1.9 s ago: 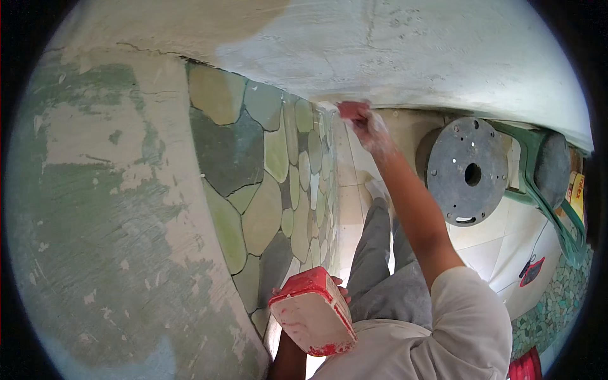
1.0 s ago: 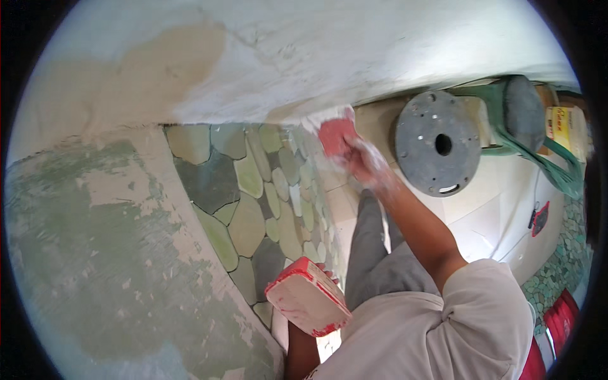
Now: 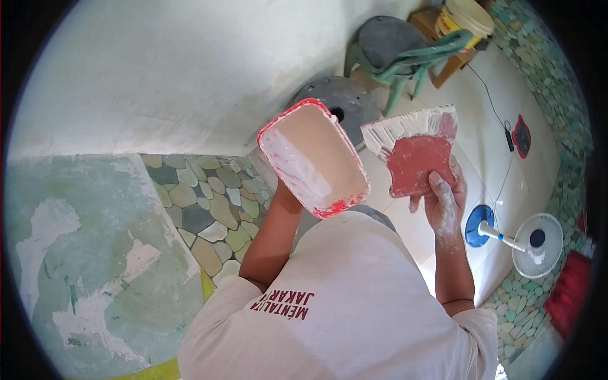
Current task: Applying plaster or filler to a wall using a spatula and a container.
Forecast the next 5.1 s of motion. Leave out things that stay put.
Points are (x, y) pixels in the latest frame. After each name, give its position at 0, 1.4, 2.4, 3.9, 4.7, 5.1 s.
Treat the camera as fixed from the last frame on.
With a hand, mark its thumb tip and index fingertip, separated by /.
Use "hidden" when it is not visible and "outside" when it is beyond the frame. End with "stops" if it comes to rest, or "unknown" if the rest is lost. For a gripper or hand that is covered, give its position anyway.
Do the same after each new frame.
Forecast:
red plastic tub of filler: (313, 159) (343, 186) (328, 130) (240, 67) (252, 67) (241, 69)
red plastic spatula: (414, 152) (408, 253) (380, 191) (302, 107) (289, 97) (303, 85)
left hand: (294, 137)/(319, 118) (317, 156)/(355, 131) (284, 95)/(333, 78) (173, 75)/(265, 22) (233, 46)/(266, 34) (226, 36)/(257, 23)
right hand: (440, 172)/(433, 154) (413, 281)/(413, 270) (386, 227)/(377, 217) (299, 142)/(300, 129) (290, 120)/(281, 124) (302, 103)/(298, 107)

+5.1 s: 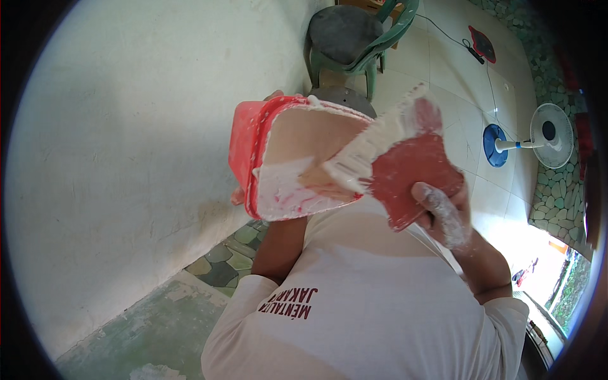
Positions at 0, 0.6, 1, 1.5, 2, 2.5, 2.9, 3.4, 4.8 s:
red plastic tub of filler: (296, 157) (304, 127) (288, 103) (258, 127) (227, 161) (225, 186) (222, 190) (222, 193) (259, 198)
red plastic spatula: (401, 161) (396, 136) (381, 61) (346, 88) (303, 134) (286, 138) (269, 154) (268, 143) (324, 141)
left hand: (254, 126)/(274, 93) (268, 87)/(287, 67) (266, 86)/(288, 71) (246, 118)/(263, 105) (214, 152)/(248, 146) (199, 171)/(237, 170) (202, 180)/(235, 179) (207, 185)/(233, 182) (247, 187)/(268, 173)
right hand: (418, 184)/(404, 184) (413, 155)/(399, 152) (405, 71)/(387, 74) (356, 93)/(353, 94) (304, 139)/(303, 139) (281, 144)/(280, 144) (269, 158)/(269, 159) (266, 150)/(267, 150) (335, 144)/(329, 144)

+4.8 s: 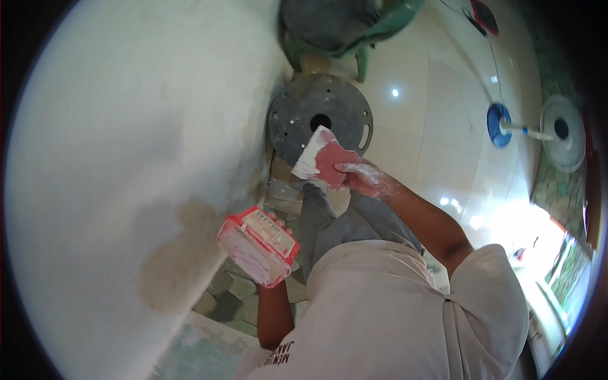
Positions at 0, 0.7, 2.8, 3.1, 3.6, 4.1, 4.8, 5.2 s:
red plastic tub of filler: (258, 247) (316, 283) (312, 303) (285, 273) (296, 159) (294, 150) (323, 154) (328, 155)
red plastic spatula: (325, 159) (305, 176) (282, 243) (315, 217) (431, 90) (415, 152) (372, 211) (376, 200)
left hand: (241, 235)/(263, 214) (298, 276)/(309, 255) (294, 306)/(297, 283) (265, 269)/(273, 241) (262, 164)/(264, 124) (257, 132)/(263, 84) (245, 135)/(277, 84) (231, 163)/(300, 82)
right hand: (340, 164)/(332, 160) (306, 177)/(304, 177) (300, 241)/(286, 239) (346, 214)/(326, 214) (462, 128)/(437, 116) (454, 200)/(439, 185) (413, 240)/(404, 213) (413, 241)/(402, 222)

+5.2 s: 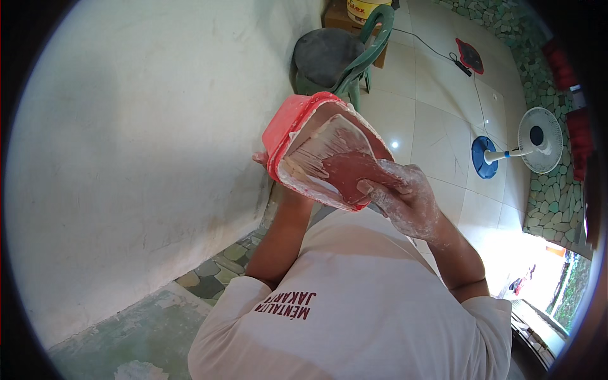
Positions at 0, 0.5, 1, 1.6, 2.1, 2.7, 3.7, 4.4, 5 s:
red plastic tub of filler: (321, 147) (329, 137) (395, 113) (372, 46) (349, 22) outside outside (345, 3) (316, 14)
red plastic spatula: (340, 160) (376, 150) (473, 129) (406, 34) outside outside outside outside outside
left hand: (264, 144)/(307, 105) (277, 146)/(327, 108) (364, 84)/(383, 75) (336, 28)/(354, 26) (313, 7)/(333, 6) outside outside unknown
right hand: (366, 187)/(358, 175) (397, 181)/(384, 171) (479, 155)/(471, 146) (429, 51)/(421, 42) (380, 3)/outside outside outside outside outside

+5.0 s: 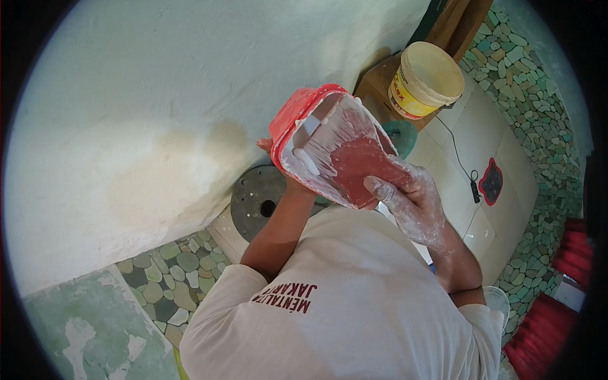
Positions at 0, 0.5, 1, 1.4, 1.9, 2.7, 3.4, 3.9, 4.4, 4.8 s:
red plastic tub of filler: (325, 142) (305, 135) (314, 152) (294, 160) (300, 149) (321, 100) (307, 103) (299, 104) (293, 117) (294, 131)
red plastic spatula: (353, 155) (339, 148) (408, 132) (405, 102) (375, 76) (356, 96) (352, 94) (348, 90) (349, 82) (377, 63)
left hand: (274, 135)/(312, 108) (250, 139)/(295, 106) (287, 136)/(309, 122) (269, 147)/(294, 133) (272, 138)/(297, 119) (303, 93)/(314, 89) (295, 97)/(303, 94) (287, 98)/(295, 95) (280, 113)/(290, 106) (276, 124)/(292, 109)
right hand: (370, 182)/(359, 173) (366, 169)/(354, 168) (423, 153)/(411, 146) (415, 113)/(408, 109) (377, 81)/(374, 80) (357, 98)/(355, 98) (350, 92)/(348, 92) (347, 93)/(344, 90) (349, 84)/(347, 83) (388, 70)/(381, 69)

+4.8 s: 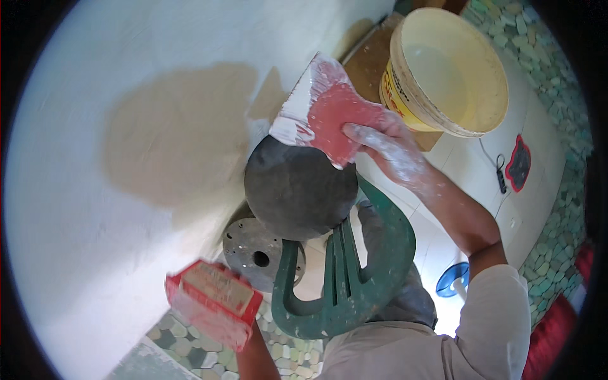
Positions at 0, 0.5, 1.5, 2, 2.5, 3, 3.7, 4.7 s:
red plastic tub of filler: (214, 303) (216, 317) (272, 369) outside outside outside outside outside
red plastic spatula: (325, 112) (215, 337) (275, 366) (283, 379) outside outside outside outside
green plastic chair with dark round seat: (318, 218) (318, 218) (330, 225) (412, 261) (421, 274) (418, 274) (416, 302) (411, 296)
left hand: (192, 299)/(202, 267) (197, 313)/(204, 297) (257, 371)/(259, 355) outside/(270, 369) outside/(275, 375) outside outside outside/(239, 377)
right hand: (351, 126)/(338, 120) (242, 348)/(228, 335) (386, 283)/(389, 271) (464, 325)/(464, 316) (452, 347)/(453, 337) (441, 344)/(443, 337) (427, 366)/(429, 361) (409, 331)/(414, 328)

